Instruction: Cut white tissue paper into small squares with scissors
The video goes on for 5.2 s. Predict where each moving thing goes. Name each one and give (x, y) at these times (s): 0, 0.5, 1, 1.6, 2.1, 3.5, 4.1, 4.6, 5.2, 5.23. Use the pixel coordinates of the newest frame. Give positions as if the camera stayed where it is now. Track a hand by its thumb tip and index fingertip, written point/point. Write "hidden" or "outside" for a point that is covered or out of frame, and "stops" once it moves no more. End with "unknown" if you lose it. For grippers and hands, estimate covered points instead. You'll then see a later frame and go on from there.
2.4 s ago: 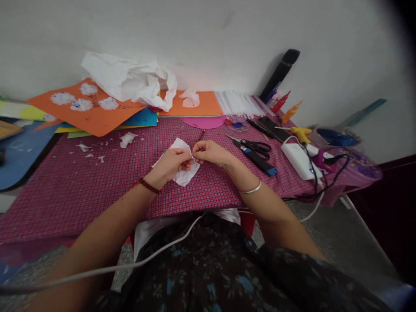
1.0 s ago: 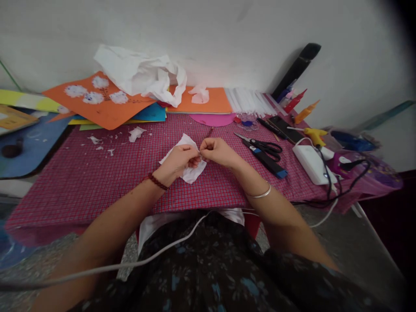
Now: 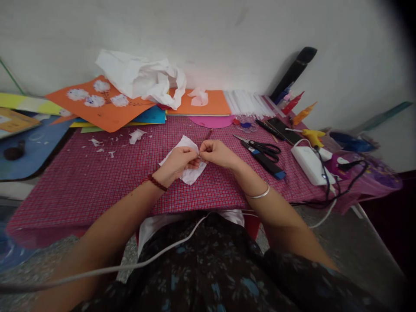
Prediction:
white tissue paper square: (188, 168) (188, 168) (189, 169) (192, 163) (190, 163) (200, 159) (194, 149) (178, 140) (140, 126) (139, 127)
left hand: (200, 156)/(199, 156) (199, 156)/(199, 157) (198, 156)/(197, 156) (192, 156)/(191, 156) (195, 152)/(194, 152) (196, 171)/(196, 172) (191, 138)/(194, 140) (173, 131)/(174, 133) (124, 115)/(126, 113) (123, 115)/(124, 114)
right hand: (201, 156)/(202, 156) (200, 155)/(202, 156) (201, 155)/(202, 155) (206, 149)/(207, 148) (200, 151)/(202, 150) (199, 146)/(204, 146) (199, 143)/(200, 143) (218, 129)/(219, 130) (228, 122)/(229, 127) (225, 122)/(226, 126)

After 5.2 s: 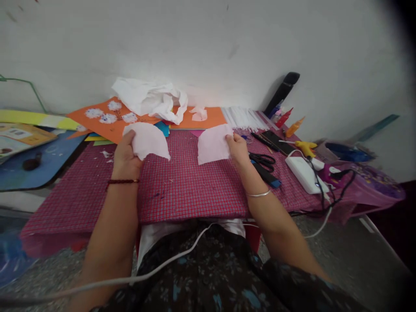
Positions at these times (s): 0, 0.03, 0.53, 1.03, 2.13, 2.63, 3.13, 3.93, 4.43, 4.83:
white tissue paper square: (148, 140) (148, 141) (145, 145) hidden (191, 162) (186, 172) (182, 168) (184, 172) (185, 173) (178, 167)
white tissue paper square: (214, 144) (214, 145) (185, 138) (183, 149) stops
right hand: (226, 137)/(226, 141) (223, 136)/(224, 140) (193, 129)/(192, 131) (191, 148)/(189, 144) (197, 158)/(191, 150) (194, 153)/(197, 154) unknown

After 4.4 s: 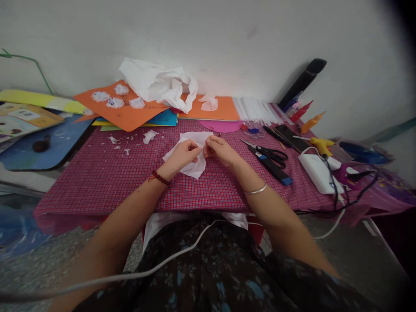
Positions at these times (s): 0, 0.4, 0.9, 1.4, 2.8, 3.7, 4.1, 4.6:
white tissue paper square: (192, 163) (185, 157) (182, 151) (182, 151) (194, 163) (201, 156) (198, 158) (209, 157)
left hand: (201, 151)/(198, 151) (198, 158)/(198, 149) (192, 153)/(198, 151) (196, 157)/(202, 152) (202, 153)/(199, 157) (197, 134)/(198, 142) (198, 147)/(196, 153) (206, 155)/(197, 162)
right hand: (204, 141)/(207, 146) (205, 136)/(208, 141) (202, 134)/(201, 147) (200, 141)/(206, 147) (202, 146)/(205, 146) (203, 150)/(207, 152) (200, 153)/(205, 154) (209, 153)/(207, 148)

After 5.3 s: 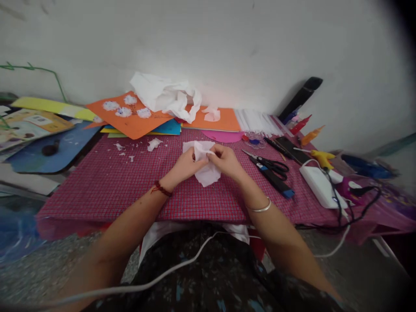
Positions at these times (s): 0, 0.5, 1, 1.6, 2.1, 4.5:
white tissue paper square: (206, 168) (207, 159) (213, 156) (205, 164) (214, 168) (202, 167)
left hand: (207, 160)/(204, 155) (199, 153)/(196, 162) (200, 157)/(195, 166) (199, 151)/(194, 160) (209, 161)/(200, 170) (202, 151)/(197, 164)

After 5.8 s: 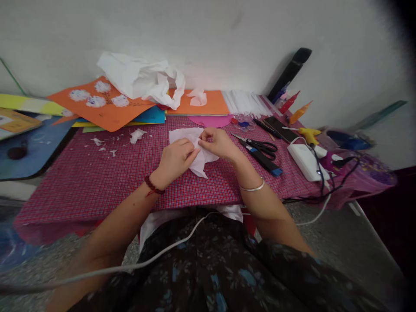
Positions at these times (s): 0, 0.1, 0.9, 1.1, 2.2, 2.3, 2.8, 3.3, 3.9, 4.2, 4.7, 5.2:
white tissue paper square: (199, 156) (198, 154) (193, 145) (198, 149) (187, 144) (188, 142) (189, 153) (182, 141) (170, 140) (177, 141) (188, 143) hidden
white tissue paper square: hidden hidden hidden hidden (206, 136) (207, 135) (204, 154) (199, 149) (203, 155) (227, 125) (218, 124) (199, 134)
left hand: (198, 150)/(192, 158) (194, 147)/(186, 157) (184, 136)/(177, 148) (193, 146)/(184, 155) (182, 133)/(178, 138) (181, 133)/(178, 138) (186, 137)/(184, 141) (173, 123)/(178, 135) (166, 124)/(165, 130) unknown
right hand: (200, 142)/(205, 144) (204, 139)/(208, 140) (206, 136)/(210, 136) (198, 141)/(199, 127) (209, 123)/(216, 131) (210, 122)/(217, 130) (195, 156)/(192, 142) (192, 149)/(198, 151) (195, 145)/(198, 147) (225, 112)/(225, 117) (220, 115)/(218, 118) (213, 115)/(195, 123)

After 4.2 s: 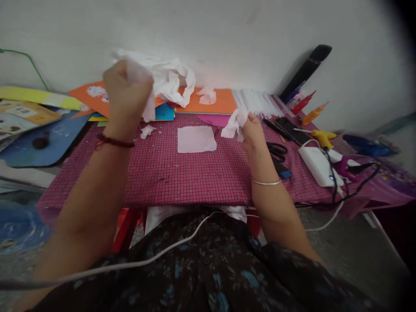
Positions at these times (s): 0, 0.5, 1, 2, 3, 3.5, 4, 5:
white tissue paper square: (186, 138) (196, 141) hidden hidden (187, 124) (187, 124) (192, 123) (200, 126)
white tissue paper square: (235, 124) (227, 123) (207, 132) (201, 133) (220, 146) (230, 153) (241, 181) (241, 180)
right hand: (235, 111)/(234, 116) (230, 114)/(226, 117) (222, 113)/(204, 122) (216, 123)/(214, 127) (218, 128)/(221, 131) (245, 149)/(240, 141) (254, 165)/(252, 154) (255, 167)/(251, 161)

